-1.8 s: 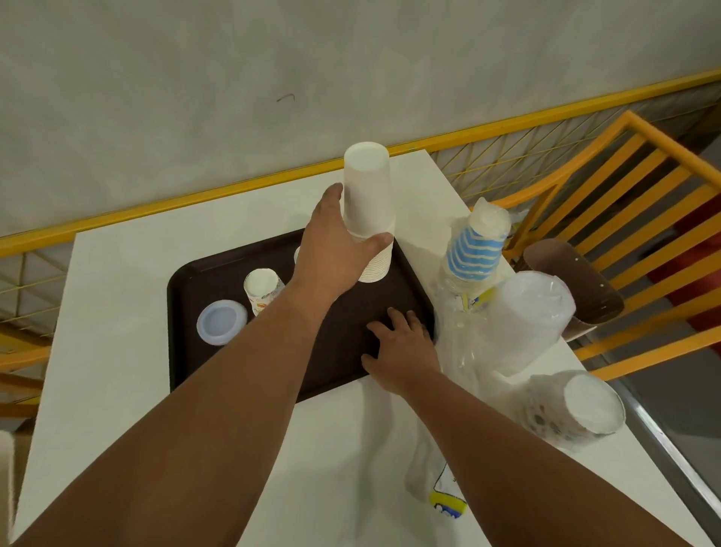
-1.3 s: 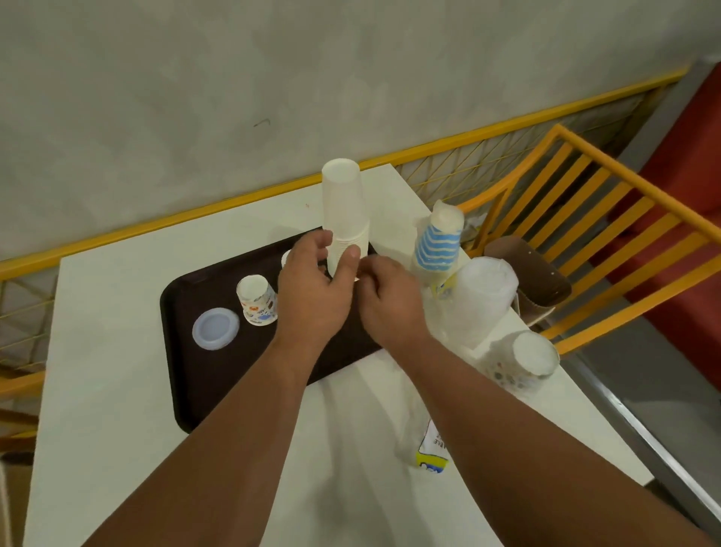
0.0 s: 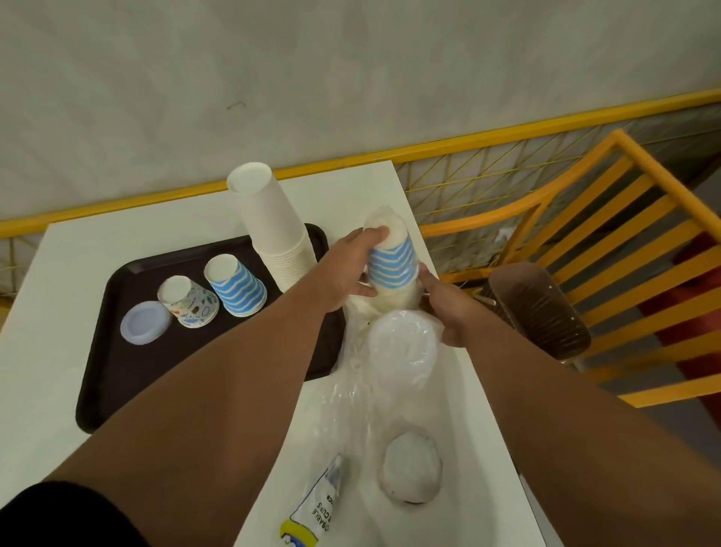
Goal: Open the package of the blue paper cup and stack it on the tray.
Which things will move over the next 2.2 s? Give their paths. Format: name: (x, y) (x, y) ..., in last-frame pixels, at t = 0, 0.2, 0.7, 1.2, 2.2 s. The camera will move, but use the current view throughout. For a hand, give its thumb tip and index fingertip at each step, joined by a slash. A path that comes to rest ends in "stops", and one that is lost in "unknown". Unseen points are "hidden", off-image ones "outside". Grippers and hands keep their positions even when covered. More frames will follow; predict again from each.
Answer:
stack of blue zigzag cups: (392, 262) (401, 202) (107, 337) (28, 456) (5, 427)
clear plastic cup sleeve: (391, 255) (399, 199) (114, 339) (35, 458) (109, 389)
left hand: (384, 229)/(385, 234) (371, 138)/(389, 169) (75, 364)/(165, 298) (12, 480)/(85, 420) outside/(49, 385)
right hand: (414, 261)/(397, 286) (438, 200)/(410, 208) (137, 378)/(150, 334) outside/(27, 466) (71, 490)/(90, 436)

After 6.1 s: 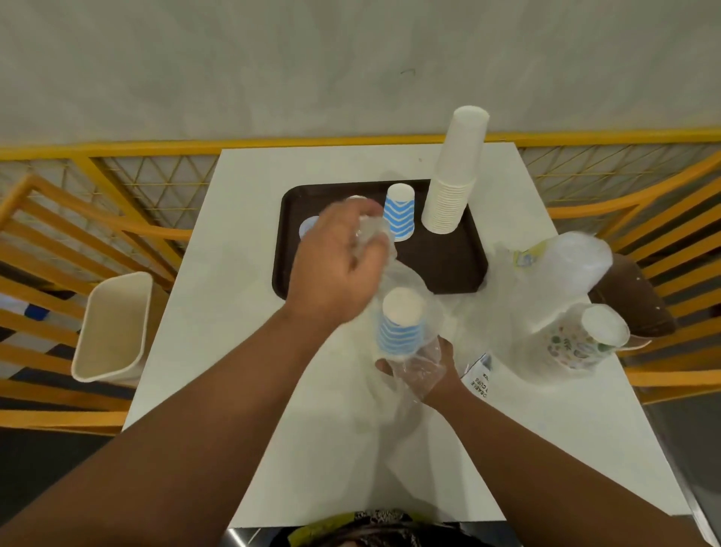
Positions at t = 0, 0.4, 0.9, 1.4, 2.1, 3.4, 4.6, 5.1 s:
stack of blue zigzag cups: (402, 327) (393, 327) (393, 327) (393, 327) (393, 327) (361, 308) (428, 232) (418, 239)
clear plastic cup sleeve: (397, 291) (384, 234) (393, 140) (380, 206) (367, 309) (390, 291) stops
left hand: (379, 230)/(379, 211) (355, 142)/(372, 109) (300, 13)/outside (349, 218)/(346, 206) (324, 327)/(325, 324) (389, 330)/(375, 305) (417, 178)/(403, 149) (432, 186)/(412, 172)
right hand: (374, 361)/(408, 332) (439, 351)/(432, 330) (394, 150)/(396, 163) (390, 202)/(391, 194) (430, 351)/(417, 317) (342, 359)/(364, 310) (405, 237)/(426, 233) (396, 240)/(412, 235)

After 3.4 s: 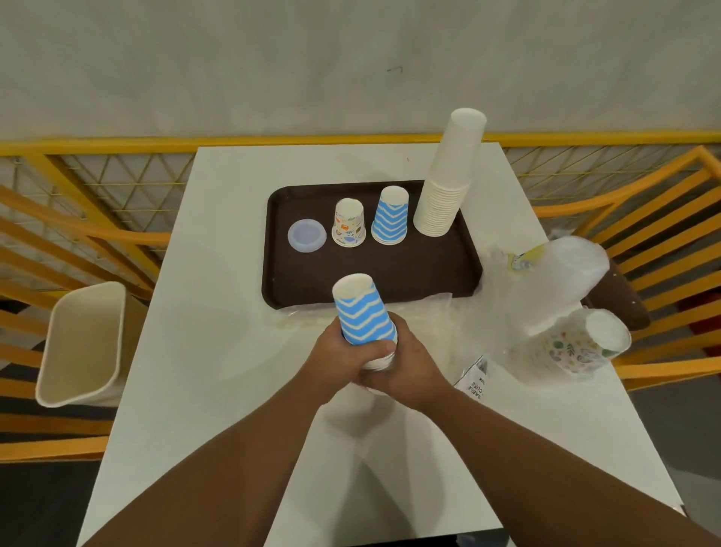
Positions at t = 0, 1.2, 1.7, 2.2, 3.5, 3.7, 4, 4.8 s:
stack of blue zigzag cups: (364, 319) (427, 238) (419, 245) (427, 244) (422, 238) (429, 232) (432, 236) (434, 236)
blue zigzag paper cup: hidden hidden (416, 214) (396, 148) (394, 205) hidden hidden hidden
blue zigzag paper cup: hidden hidden hidden hidden (395, 139) (406, 161) (397, 203) (397, 203)
left hand: (393, 341)/(377, 315) (413, 181)/(398, 151) (434, 191)/(410, 175) (412, 136)/(382, 113) (401, 121)/(375, 112) (422, 159)/(400, 131) (416, 178)/(392, 156) (418, 115)/(389, 93)
right hand: (345, 374)/(366, 320) (405, 244)/(424, 238) (396, 247)/(411, 241) (403, 251)/(425, 248) (401, 246)/(423, 243) (409, 239)/(429, 235) (412, 241)/(431, 240) (413, 246)/(435, 244)

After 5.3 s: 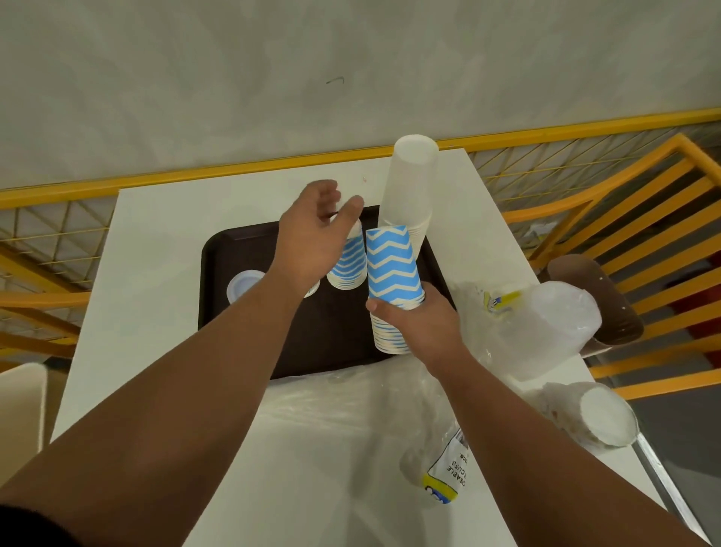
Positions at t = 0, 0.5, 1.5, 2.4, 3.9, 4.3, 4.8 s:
stack of blue zigzag cups: (393, 288) (376, 316) (374, 308) (399, 290) (389, 282) (370, 301) (391, 280)
blue zigzag paper cup: hidden (366, 265) (343, 220) hidden hidden hidden hidden
blue zigzag paper cup: hidden hidden (367, 265) (349, 237) hidden hidden hidden
blue zigzag paper cup: hidden hidden hidden hidden hidden (359, 267) (346, 194)
left hand: (357, 201)/(334, 184) (390, 246)/(356, 238) (378, 245)/(353, 219) (367, 223)/(334, 179) (346, 198)/(338, 191) (363, 237)/(341, 226) (365, 190)/(336, 167)
right hand: (368, 302)/(392, 290) (344, 318)/(373, 291) (344, 319)/(362, 291) (372, 311)/(402, 293) (363, 304)/(392, 288) (336, 314)/(360, 286) (366, 307)/(398, 288)

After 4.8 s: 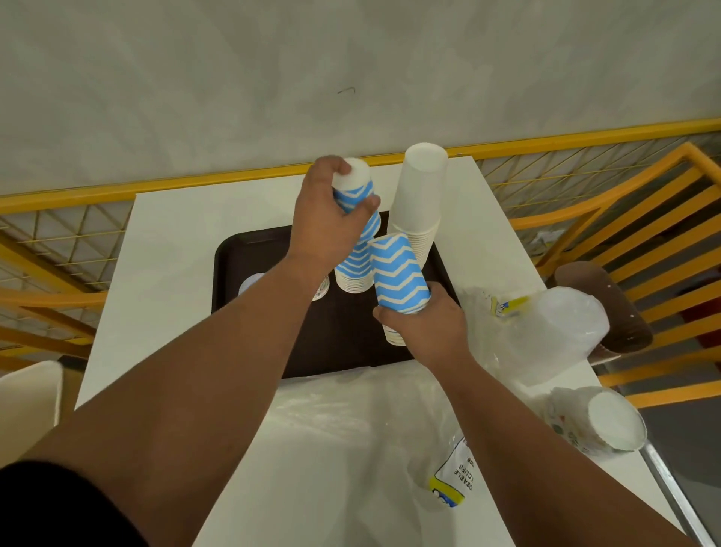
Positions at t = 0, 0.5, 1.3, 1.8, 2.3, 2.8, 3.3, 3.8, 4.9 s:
stack of blue zigzag cups: (399, 284) (397, 281) (396, 282) (397, 281) (378, 293) (402, 279) (381, 291) (387, 278) (370, 285)
blue zigzag paper cup: (357, 200) (355, 252) (355, 252) hidden hidden hidden hidden hidden hidden
blue zigzag paper cup: hidden hidden (346, 183) (350, 228) (350, 228) hidden hidden hidden hidden
blue zigzag paper cup: hidden hidden hidden hidden (364, 262) (357, 212) (352, 212) hidden hidden
blue zigzag paper cup: hidden hidden hidden hidden hidden hidden (374, 258) (341, 200) (347, 209)
left hand: (375, 196)/(348, 173) (360, 204)/(351, 199) (372, 184)/(335, 159) (346, 195)/(343, 195) (370, 233)/(338, 224) (378, 215)/(345, 176) (380, 238)/(365, 217) (343, 172)/(316, 167) (363, 235)/(347, 225)
right hand: (375, 310)/(406, 293) (372, 304)/(401, 287) (373, 307)/(404, 291) (372, 306)/(394, 292) (344, 312)/(370, 290) (379, 303)/(408, 292) (350, 308)/(368, 284) (367, 311)/(400, 292) (340, 311)/(368, 279)

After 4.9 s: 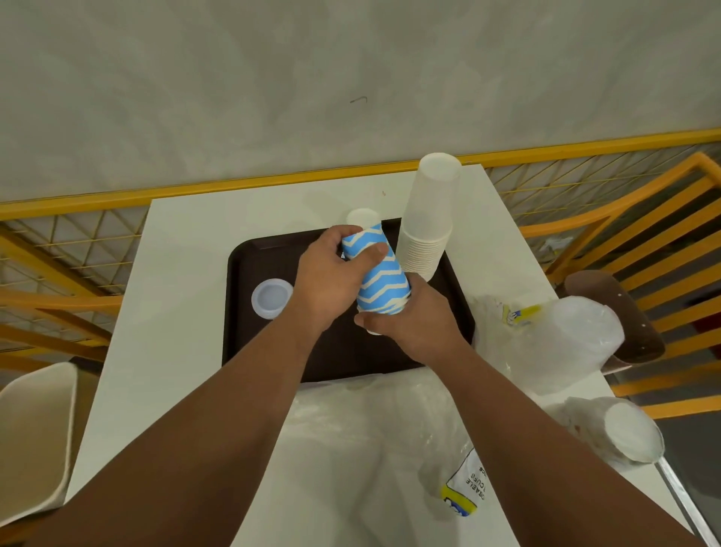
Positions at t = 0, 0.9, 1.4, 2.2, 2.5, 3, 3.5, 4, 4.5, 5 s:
stack of blue zigzag cups: (384, 292) (414, 285) (397, 297) (418, 283) (406, 288) (396, 285) (422, 284) (403, 285) (396, 276) (402, 265)
blue zigzag paper cup: (376, 266) (371, 245) (367, 220) hidden hidden hidden hidden hidden hidden hidden
blue zigzag paper cup: hidden hidden (383, 269) (371, 238) (368, 217) hidden hidden hidden hidden hidden
blue zigzag paper cup: hidden hidden hidden hidden (393, 262) (357, 219) (372, 231) (365, 217) (365, 217) hidden
blue zigzag paper cup: hidden hidden hidden hidden hidden hidden hidden (386, 264) (381, 258) (369, 225)
left hand: (379, 243)/(362, 233) (377, 221)/(363, 210) (382, 240)/(364, 235) (377, 223)/(365, 218) (387, 230)/(367, 225) (361, 191)/(324, 184) (390, 234)/(362, 198) (374, 240)/(359, 226) (354, 227)/(349, 239) (370, 190)/(348, 198)
right hand: (355, 318)/(382, 286) (389, 315)/(418, 291) (367, 317)/(390, 289) (395, 314)/(428, 292) (379, 308)/(411, 283) (377, 318)/(413, 289) (402, 312)/(434, 291) (379, 306)/(413, 277) (367, 302)/(413, 268) (372, 285)/(416, 257)

